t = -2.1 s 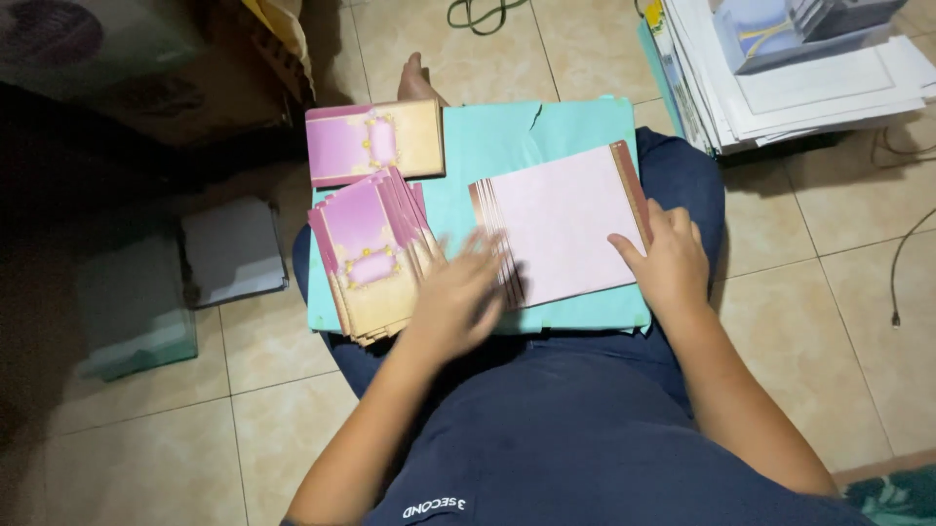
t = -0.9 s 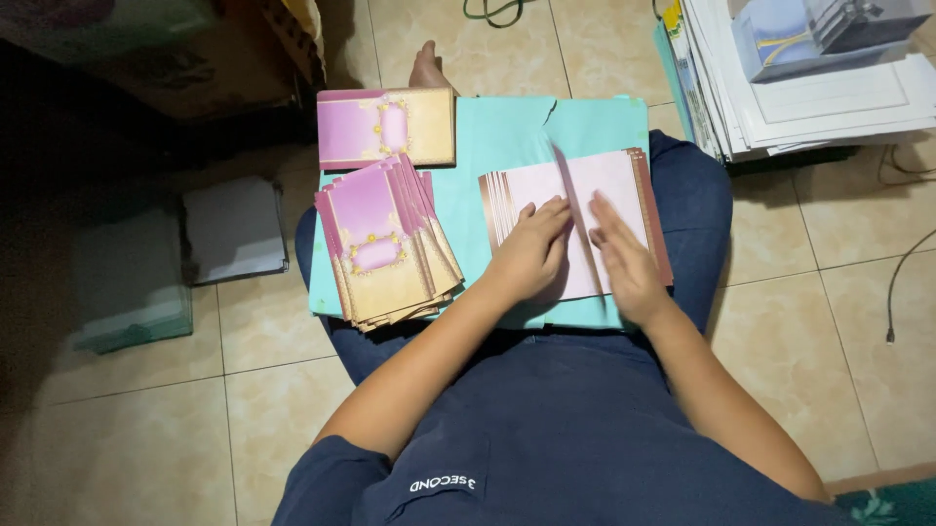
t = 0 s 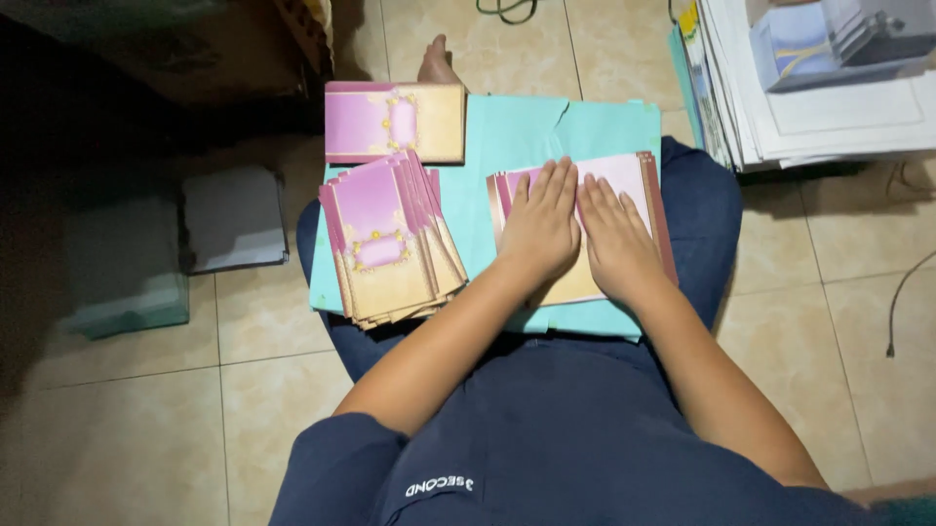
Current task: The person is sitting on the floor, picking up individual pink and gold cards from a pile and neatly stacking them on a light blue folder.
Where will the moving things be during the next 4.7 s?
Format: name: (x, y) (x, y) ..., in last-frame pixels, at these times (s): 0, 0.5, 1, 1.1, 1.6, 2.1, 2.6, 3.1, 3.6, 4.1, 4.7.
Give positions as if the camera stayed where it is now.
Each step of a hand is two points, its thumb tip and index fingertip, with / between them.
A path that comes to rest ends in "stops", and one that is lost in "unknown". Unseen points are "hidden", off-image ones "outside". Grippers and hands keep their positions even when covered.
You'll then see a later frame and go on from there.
pink and gold card: (544, 234) (547, 239) (550, 233) (548, 233) (553, 227) (557, 213) (563, 221) (402, 220) (392, 243) stops
pink and gold card: (617, 178) (617, 178) (617, 178) (617, 178) (617, 178) (617, 178) (617, 178) (599, 205) (598, 202) (595, 210) (568, 214)
left hand: (570, 214)/(573, 169) (570, 213)/(571, 172) (579, 234)/(582, 188) (575, 233)/(579, 189) (576, 235)/(574, 193) (593, 240)/(593, 197) (568, 304)/(603, 257) (452, 294)/(462, 247) (587, 225)/(585, 188) (596, 206)/(589, 193) (551, 217)/(536, 158)
right hand: (592, 230)/(580, 186) (587, 215)/(579, 174) (599, 226)/(586, 184) (598, 229)/(583, 187) (612, 277)/(593, 237) (612, 268)/(596, 235) (631, 220)/(619, 202) (646, 220)/(681, 202) (656, 228)/(662, 194) (604, 251)/(603, 210) (598, 244)/(588, 206)

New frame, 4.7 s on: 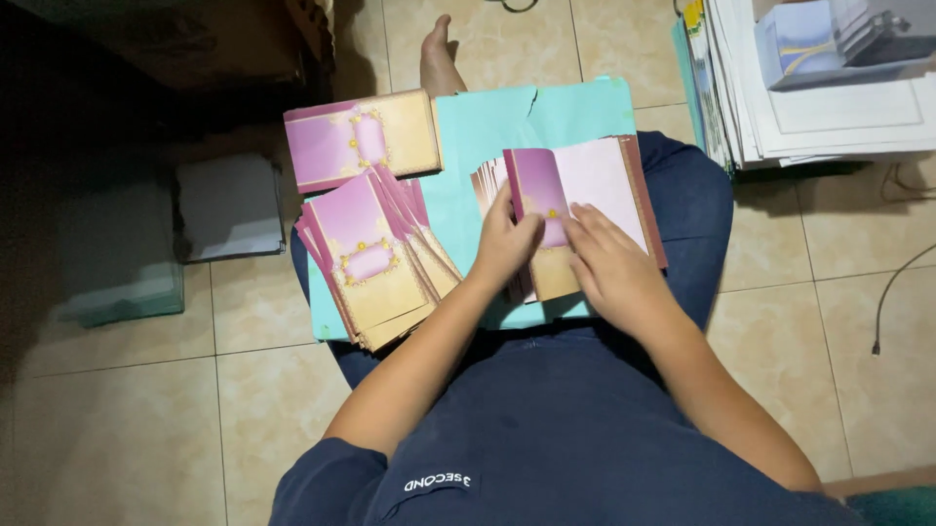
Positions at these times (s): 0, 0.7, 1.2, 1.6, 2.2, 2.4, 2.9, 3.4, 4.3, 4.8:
pink and gold card: (544, 226) (530, 232) (531, 230) (529, 229) (530, 262) (469, 250) (371, 261) stops
pink and gold card: (600, 183) (600, 183) (600, 183) (600, 183) (600, 183) (575, 211) (581, 215) (553, 213) (533, 222) (532, 216)
left hand: (530, 225)/(516, 165) (542, 203)/(543, 159) (545, 199)/(543, 159) (547, 202)/(545, 161) (539, 341)/(558, 288) (498, 323)/(524, 291) (559, 246)/(558, 205) (506, 176)/(538, 159) (543, 206)/(548, 160) (546, 190)/(546, 146)
right hand: (575, 256)/(566, 217) (560, 201)/(549, 161) (560, 189)/(548, 153) (579, 232)/(561, 194) (621, 203)/(645, 170) (633, 226)/(661, 224) (653, 238)/(665, 243) (562, 250)/(557, 206) (577, 244)/(561, 205) (571, 251)/(563, 210)

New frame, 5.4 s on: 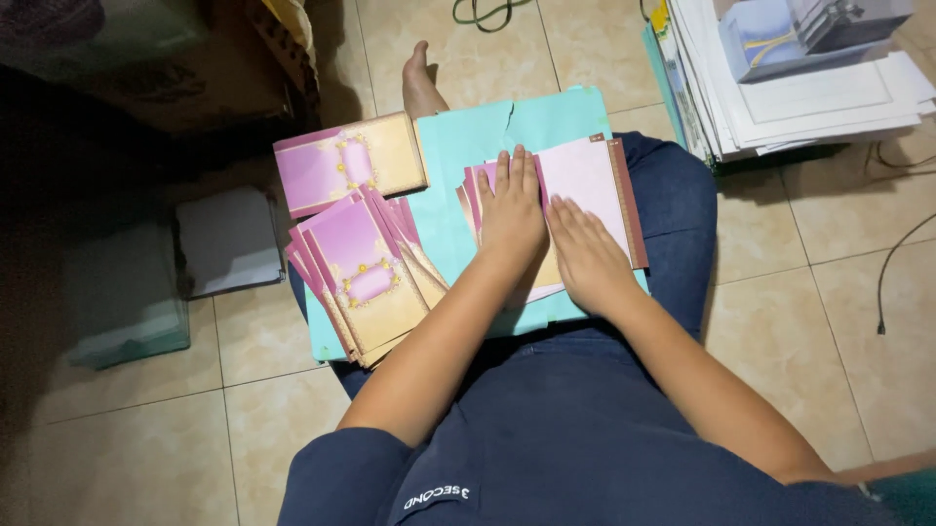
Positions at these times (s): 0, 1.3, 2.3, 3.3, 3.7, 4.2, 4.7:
pink and gold card: (518, 228) (413, 253) (375, 270) stops
pink and gold card: (582, 177) (582, 177) (557, 221) (522, 224) (523, 227) (523, 233) (521, 263)
left hand: (538, 197)/(529, 156) (459, 310)/(478, 275) (546, 237)/(550, 202) (542, 191)/(535, 151) (538, 193)/(531, 154) (538, 200)/(537, 159) (560, 353)/(571, 269)
right hand: (560, 246)/(547, 206) (566, 242)/(561, 215) (632, 212)/(571, 202) (572, 254)/(556, 215) (561, 212)/(545, 173) (557, 197)/(543, 158) (598, 227)/(582, 199)

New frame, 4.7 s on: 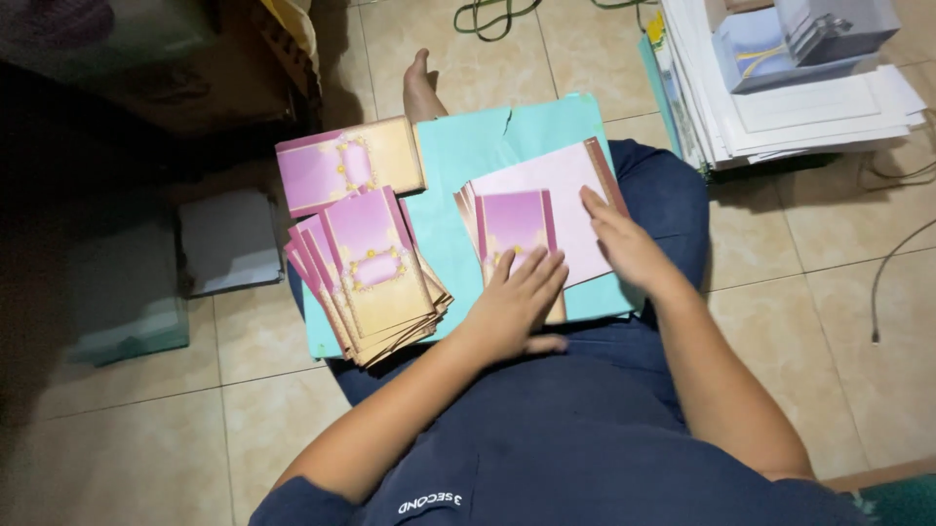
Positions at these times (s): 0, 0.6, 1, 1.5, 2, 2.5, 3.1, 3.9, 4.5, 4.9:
pink and gold card: (521, 259) (361, 268) stops
pink and gold card: (566, 209) (555, 217) (553, 220) (553, 220) (526, 224) stops
left hand: (560, 349)/(570, 265) (417, 310)/(423, 275) (523, 253)/(497, 209) (540, 261)/(554, 206) (489, 203)/(496, 173) (541, 206)/(540, 165) (536, 206)/(533, 166) (539, 199)/(532, 158) (536, 197)/(536, 157) (548, 238)/(547, 191)
right hand: (596, 224)/(581, 198) (607, 216)/(634, 197) (605, 223)/(634, 203) (604, 237)/(628, 208) (558, 247)/(554, 216) (564, 244)/(551, 208) (562, 224)/(547, 186) (559, 214)/(547, 177) (563, 241)/(554, 205) (553, 187)/(546, 150)

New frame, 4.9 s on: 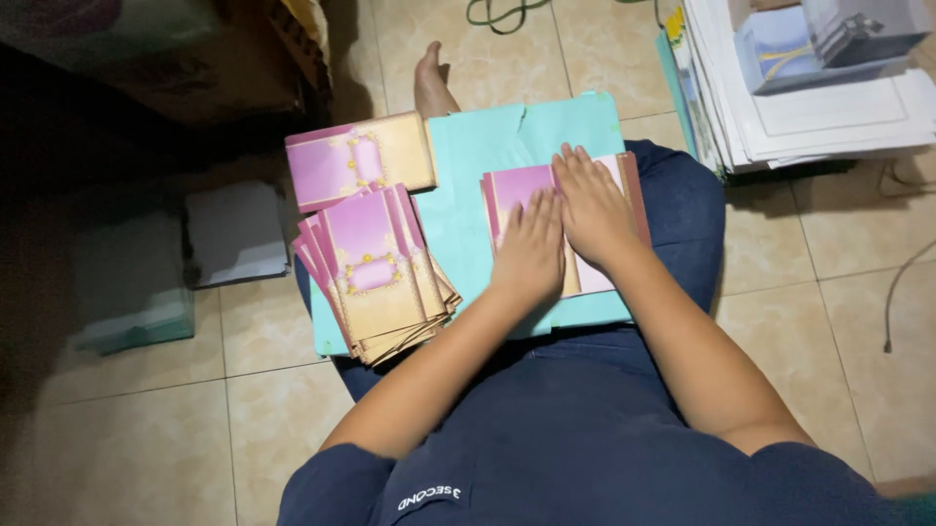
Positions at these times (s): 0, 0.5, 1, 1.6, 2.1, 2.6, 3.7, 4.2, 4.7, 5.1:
pink and gold card: (529, 234) (468, 305) (339, 276) stops
pink and gold card: (610, 174) (610, 174) (567, 231) (538, 235) (528, 234) (525, 236) (523, 237) (514, 261) (394, 245) (388, 264)
left hand: (557, 244)/(558, 197) (494, 340)/(528, 308) (485, 294)/(478, 252) (565, 258)/(566, 227) (550, 212)/(549, 167) (546, 215)/(539, 166) (540, 213)/(535, 168) (552, 332)/(559, 264) (430, 310)/(444, 278) (519, 294)/(509, 245)
right hand: (563, 193)/(557, 156) (603, 195)/(604, 165) (606, 234)/(647, 208) (609, 253)/(556, 226) (582, 258)/(558, 225) (577, 250)/(555, 212) (570, 233)/(557, 193) (595, 262)/(570, 234) (589, 263)/(575, 232) (583, 259)/(574, 228)

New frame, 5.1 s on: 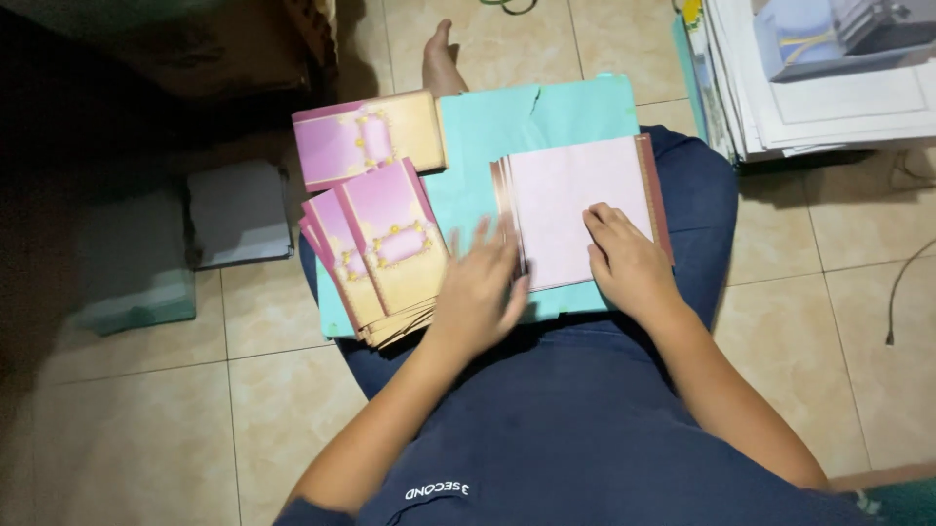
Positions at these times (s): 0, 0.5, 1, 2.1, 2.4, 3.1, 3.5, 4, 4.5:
pink and gold card: (582, 212) (579, 208) (553, 215) (538, 224) (538, 225) (540, 226) (541, 226) (504, 259) (396, 244)
left hand: (527, 278)/(518, 228) (584, 243)/(576, 196) (519, 199)/(528, 167) (565, 199)/(562, 159) (562, 198)/(561, 156) (562, 198)/(560, 155) (564, 213)/(562, 165) (511, 308)/(539, 279) (503, 299)/(506, 258)
right hand: (592, 245)/(583, 214) (644, 231)/(669, 206) (586, 248)/(579, 210) (584, 223)/(575, 182) (586, 240)/(576, 201) (594, 261)/(574, 221) (598, 198)/(577, 163) (595, 198)/(577, 171) (625, 226)/(670, 185)

